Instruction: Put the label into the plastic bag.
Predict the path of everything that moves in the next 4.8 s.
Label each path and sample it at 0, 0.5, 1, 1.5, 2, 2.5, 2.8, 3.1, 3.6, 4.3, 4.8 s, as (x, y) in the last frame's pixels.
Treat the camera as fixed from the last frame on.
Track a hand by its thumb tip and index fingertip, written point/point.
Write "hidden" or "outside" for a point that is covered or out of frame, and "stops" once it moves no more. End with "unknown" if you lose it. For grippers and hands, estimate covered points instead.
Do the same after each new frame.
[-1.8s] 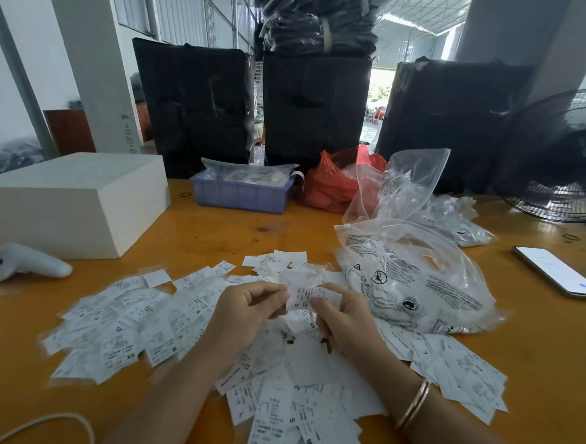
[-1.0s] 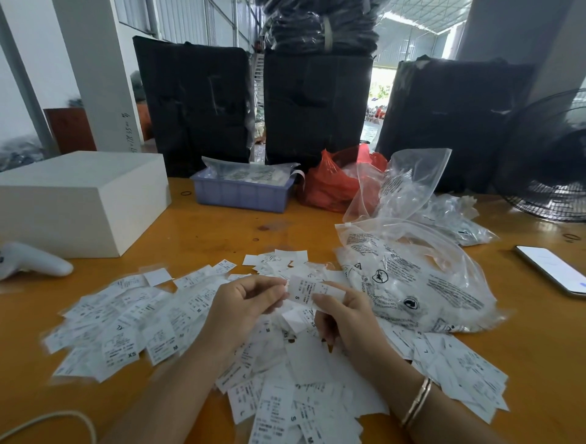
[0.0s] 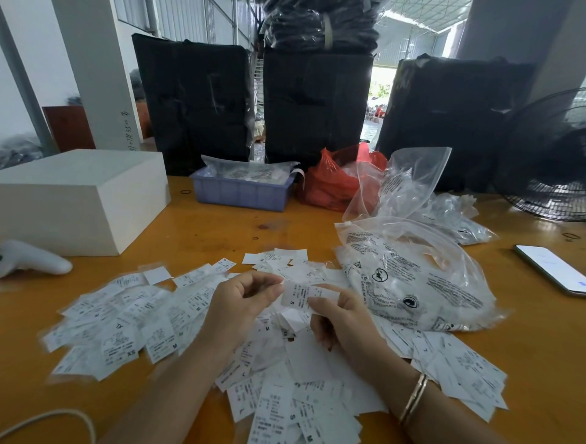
white printed label: (308, 298) (305, 301) (299, 286) (290, 292) (280, 306) (220, 267) hidden hidden hidden hidden hidden
small clear plastic sleeve: (277, 302) (277, 304) (284, 300) (283, 300) (279, 308) (220, 268) hidden hidden hidden hidden hidden
small clear plastic sleeve: hidden hidden hidden hidden hidden hidden hidden hidden (326, 263) (280, 293) (272, 291)
left hand: (282, 284)/(282, 280) (283, 284)/(282, 281) (289, 288)/(287, 283) (286, 284)/(284, 279) (282, 283)/(283, 279) (235, 263)/(233, 257) (223, 278)/(225, 263) (300, 321)/(308, 314) (299, 292)/(302, 283) (275, 285)/(278, 288) (274, 284)/(272, 268)
right hand: (307, 296)/(300, 304) (305, 300)/(296, 307) (311, 291)/(312, 274) (310, 288)/(302, 272) (302, 300)/(292, 289) (380, 237)/(367, 224) (388, 264)/(388, 272) (387, 263)/(391, 274) (329, 255)/(330, 252) (280, 325)/(297, 299) (285, 320)/(293, 314)

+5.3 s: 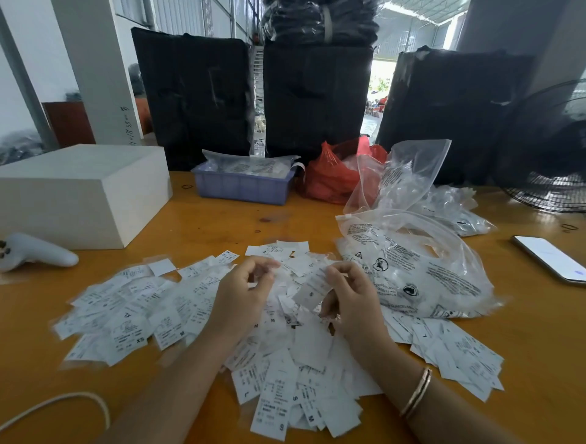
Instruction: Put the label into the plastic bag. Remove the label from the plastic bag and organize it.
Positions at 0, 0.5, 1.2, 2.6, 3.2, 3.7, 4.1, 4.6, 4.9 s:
small clear plastic sleeve: (281, 278) (295, 276) (294, 288) (293, 283) (283, 289) hidden hidden hidden hidden
white printed label: (315, 287) (313, 275) (312, 275) (304, 280) (284, 289) hidden hidden hidden hidden
small clear plastic sleeve: hidden hidden hidden hidden hidden hidden hidden (316, 263) (293, 285)
left hand: (271, 270)/(280, 264) (285, 275)/(295, 271) (295, 281)/(299, 277) (289, 277)/(290, 274) (286, 278)/(287, 273) (231, 271)/(225, 250) (272, 285)/(280, 275) (282, 270)/(287, 261) (293, 280)/(296, 277)
right hand: (327, 270)/(323, 276) (318, 274)/(316, 267) (324, 269)/(318, 263) (321, 274)/(318, 268) (299, 285)/(298, 274) (387, 252)/(396, 262) (391, 244)/(400, 263) (323, 243)/(323, 253) (291, 275)/(295, 283)

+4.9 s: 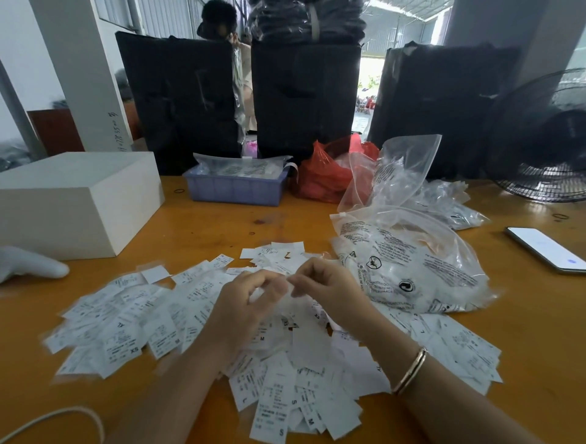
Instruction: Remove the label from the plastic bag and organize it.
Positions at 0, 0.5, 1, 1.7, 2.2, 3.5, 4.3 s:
small clear plastic sleeve: (288, 287) (290, 274) (267, 273) (274, 268) (283, 278) (286, 276) (286, 283)
white printed label: hidden hidden hidden (316, 262) (296, 272) (300, 271) (290, 280)
left hand: (288, 283)/(291, 278) (283, 280)/(289, 282) (260, 274)/(266, 275) (269, 267)/(273, 267) (277, 269)/(279, 276) (285, 278)/(282, 274) (285, 277)/(285, 279)
right hand: (286, 276)/(291, 285) (314, 266)/(325, 273) (306, 284)/(308, 278) (319, 251)/(318, 266) (289, 273)/(288, 281) (303, 271)/(296, 253) (296, 280)/(284, 252)

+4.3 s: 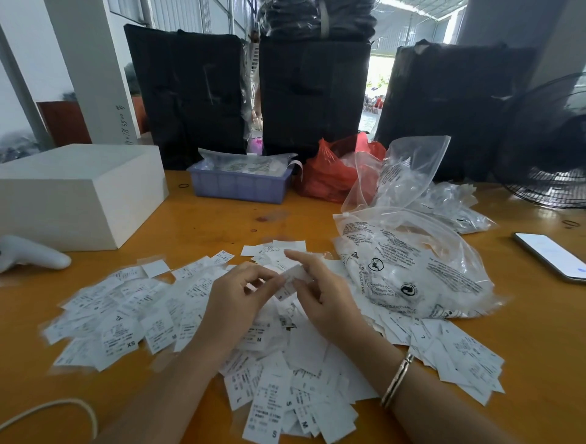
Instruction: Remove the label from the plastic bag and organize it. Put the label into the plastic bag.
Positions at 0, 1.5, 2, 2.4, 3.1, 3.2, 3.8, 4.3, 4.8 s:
small clear plastic sleeve: hidden hidden (298, 265) (286, 281) (262, 274) (261, 272) (267, 270) (273, 275) (286, 293)
white printed label: hidden hidden hidden hidden hidden hidden (308, 298) (302, 281) (310, 275)
left hand: (284, 277)/(284, 279) (297, 304)/(305, 293) (290, 276)/(293, 263) (281, 280)/(278, 275) (253, 263)/(264, 270) (257, 266)/(263, 267) (254, 265)/(268, 257) (266, 268)/(269, 269) (286, 287)/(292, 281)
right hand: (296, 280)/(284, 251) (395, 254)/(387, 253) (311, 262)/(303, 251) (300, 280)/(293, 274) (303, 294)/(294, 288) (305, 288)/(297, 288) (299, 305)/(298, 287) (307, 267)/(301, 268) (313, 268)/(301, 258)

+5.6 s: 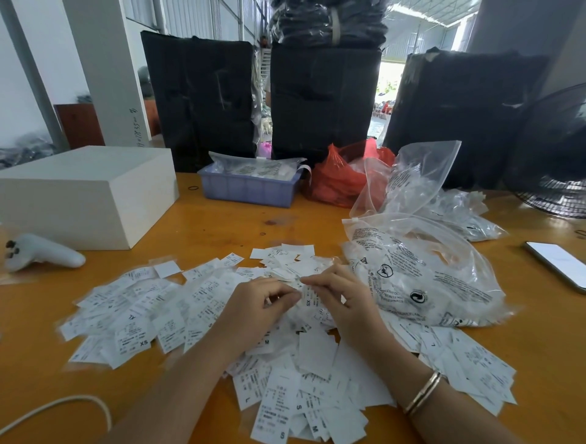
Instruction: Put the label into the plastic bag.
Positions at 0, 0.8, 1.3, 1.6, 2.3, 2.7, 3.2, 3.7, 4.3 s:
small clear plastic sleeve: (299, 302) (296, 295) (294, 297) (247, 281) hidden hidden hidden hidden hidden
white printed label: (310, 296) (300, 292) (295, 296) (247, 281) hidden hidden hidden hidden hidden
pile of sleeved labels: (151, 310) (151, 310) (151, 310) (151, 310) (153, 312) (144, 317) stops
left hand: (303, 292)/(306, 295) (302, 289)/(303, 283) (300, 293)/(305, 285) (253, 270)/(252, 266) (265, 295)/(258, 264) (247, 276)/(252, 253) (275, 288)/(273, 255) (278, 290)/(269, 261) (283, 290)/(278, 264)
right hand: (313, 285)/(300, 277) (304, 293)/(306, 280) (296, 297)/(302, 299) (317, 284)/(315, 285) (287, 320)/(275, 293) (290, 319)/(280, 292) (282, 313)/(275, 283) (370, 221)/(356, 213) (391, 256)/(399, 266)

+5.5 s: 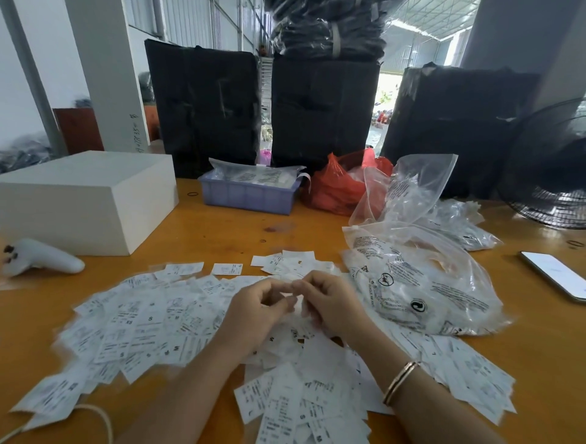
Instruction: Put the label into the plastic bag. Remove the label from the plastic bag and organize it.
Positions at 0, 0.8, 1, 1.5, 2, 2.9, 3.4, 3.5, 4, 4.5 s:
small clear plastic sleeve: (295, 298) (275, 275) (262, 266) (244, 264) (258, 271) (283, 276) (290, 273) (288, 272) (281, 282) (267, 271)
white printed label: hidden hidden hidden hidden hidden (325, 282) (312, 289) (301, 295) (300, 294) (306, 298)
left hand: (300, 293)/(300, 289) (271, 270)/(278, 270) (259, 269)/(271, 265) (243, 262)/(254, 263) (264, 265)/(263, 268) (276, 279)/(287, 278) (280, 272)/(284, 271) (279, 269)/(283, 269) (291, 284)/(294, 283) (278, 270)/(282, 279)
right hand: (293, 279)/(296, 297) (272, 309)/(277, 290) (281, 298)/(284, 286) (267, 303)/(272, 278) (317, 285)/(313, 291) (317, 280)/(315, 275) (312, 283)/(297, 276) (289, 297)/(281, 287) (296, 287)/(299, 295) (300, 287)/(303, 280)

